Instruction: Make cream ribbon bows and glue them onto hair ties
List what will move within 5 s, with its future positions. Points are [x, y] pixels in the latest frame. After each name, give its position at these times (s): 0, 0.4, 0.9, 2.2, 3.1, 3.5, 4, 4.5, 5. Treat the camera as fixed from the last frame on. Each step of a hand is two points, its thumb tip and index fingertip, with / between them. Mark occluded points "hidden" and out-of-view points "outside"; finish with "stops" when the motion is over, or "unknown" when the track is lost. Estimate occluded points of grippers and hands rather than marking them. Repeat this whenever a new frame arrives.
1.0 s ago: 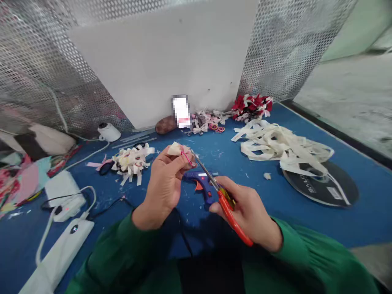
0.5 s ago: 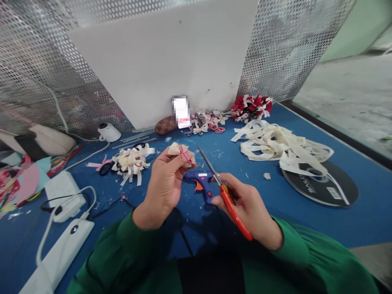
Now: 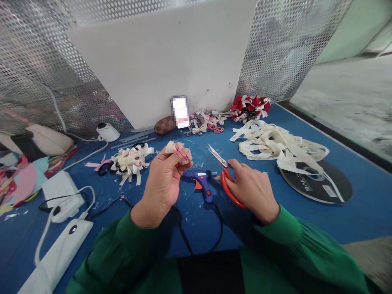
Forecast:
scissors with red and yellow handles: [226, 170] [234, 171] [232, 170] [236, 174] stops
cream bow on pink hair tie: [178, 152] [156, 143] [170, 160] [189, 177] [197, 184] [203, 191] [199, 187] [200, 191] [200, 191]
left hand: [191, 151]/[183, 152] [166, 140]/[158, 140] [175, 160]/[172, 159] [196, 177]/[192, 177] [200, 186]/[197, 191] [198, 182]/[202, 193] [202, 186]/[198, 192] [199, 189]/[199, 195] [198, 187]/[199, 191]
right hand: [219, 173]/[228, 167] [236, 175]/[241, 172] [233, 175]/[241, 173] [200, 182]/[197, 178] [207, 180]/[204, 176] [205, 180]/[206, 183] [203, 185]/[203, 185] [202, 185]/[204, 194] [201, 184]/[203, 194]

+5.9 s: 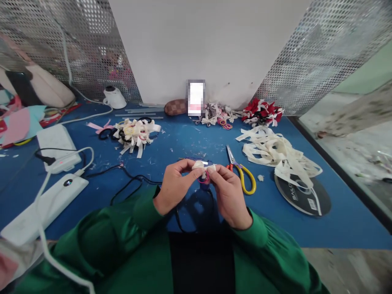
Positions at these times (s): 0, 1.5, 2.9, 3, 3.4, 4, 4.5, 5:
scissors with red and yellow handles: [238, 168] [238, 168] [238, 170] [239, 170] [227, 199] [220, 196] [216, 192] [216, 195]
cream bow on pink hair tie: [204, 170] [205, 175] [195, 167] [194, 167] [191, 164] [193, 165] [196, 167] [197, 168]
left hand: [205, 170]/[201, 173] [204, 165]/[202, 170] [197, 158]/[195, 160] [196, 157]/[194, 159] [192, 152]/[189, 154] [195, 156]/[192, 158] [198, 158]/[196, 159] [197, 158]/[196, 159]
right hand: [208, 168]/[208, 176] [204, 171]/[206, 174] [238, 181]/[245, 167] [233, 181]/[239, 162] [243, 215]/[212, 196] [225, 208]/[210, 196] [206, 209]/[205, 190] [206, 207]/[204, 190]

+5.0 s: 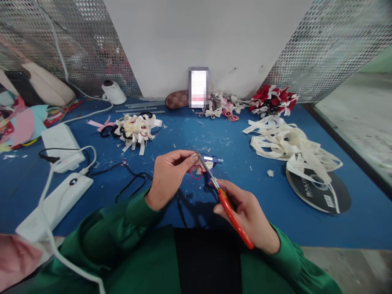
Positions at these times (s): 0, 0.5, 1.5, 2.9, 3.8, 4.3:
scissors with red and yellow handles: [222, 194] [229, 189] [252, 167] stops
left hand: [200, 156]/[199, 156] [199, 154]/[198, 154] [204, 158]/[202, 162] [208, 162]/[206, 164] [208, 164]/[209, 171] [202, 160]/[200, 167]
right hand: [211, 207]/[209, 188] [221, 200]/[215, 183] [221, 164]/[211, 157] [211, 161]/[212, 166] [209, 162]/[211, 168] [213, 156]/[210, 160]

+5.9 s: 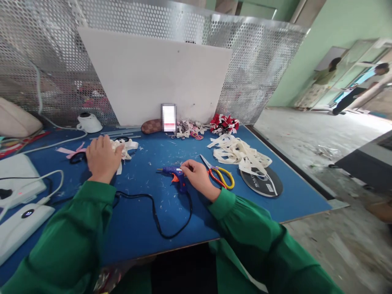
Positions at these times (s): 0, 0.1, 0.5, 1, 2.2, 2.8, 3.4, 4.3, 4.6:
right hand: [183, 167]/[181, 171] [182, 167]/[181, 172] [186, 161]/[185, 165] [260, 161]/[259, 162] [215, 148]/[218, 142] unknown

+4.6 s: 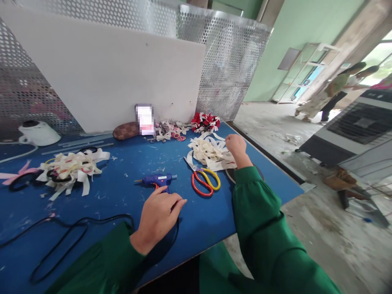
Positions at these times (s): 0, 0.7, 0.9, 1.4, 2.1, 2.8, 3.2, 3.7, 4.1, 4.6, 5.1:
cream ribbon strip: hidden hidden [220, 154] [244, 142] [174, 244] [152, 227] [83, 256] [99, 257] [100, 268] [105, 271] [107, 273]
left hand: [184, 198]/[182, 206] [185, 199]/[183, 205] [185, 199]/[183, 205] [178, 189]/[178, 194] [163, 247]/[158, 254] [69, 240]/[69, 241] [160, 239]/[167, 219] [176, 245]/[170, 258] [181, 255]/[176, 269] [187, 262]/[184, 265] [187, 264]/[185, 270]
right hand: [225, 144]/[226, 142] [222, 153]/[224, 153] [229, 158]/[226, 157] [254, 145]/[247, 150] [208, 260]/[201, 235] [214, 219]/[215, 218] [180, 243]/[180, 239] [195, 251]/[193, 225] [195, 256]/[189, 261] [196, 254]/[197, 260] [195, 256]/[198, 259]

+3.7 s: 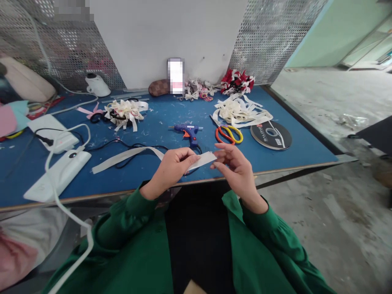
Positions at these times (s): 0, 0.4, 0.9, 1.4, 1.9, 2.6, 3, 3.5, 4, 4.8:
cream ribbon strip: [153, 150] [155, 153] [157, 157] [159, 157] [160, 158] [160, 158] [161, 159] [161, 161] [160, 167] [158, 166]
left hand: [201, 156]/[195, 165] [204, 162]/[200, 170] [208, 166]/[205, 171] [208, 167]/[206, 172] [207, 168]/[207, 173] [205, 165]/[206, 168] [206, 167]/[212, 169] [207, 168]/[214, 169] [198, 163]/[200, 165] [204, 165]/[198, 162]
right hand: [215, 162]/[215, 147] [214, 163]/[210, 164] [215, 163]/[216, 167] [215, 164]/[216, 166] [212, 165]/[212, 168] [213, 167]/[213, 171] [212, 166]/[212, 168] [213, 164]/[212, 163] [221, 160]/[222, 165] [220, 162]/[220, 167]

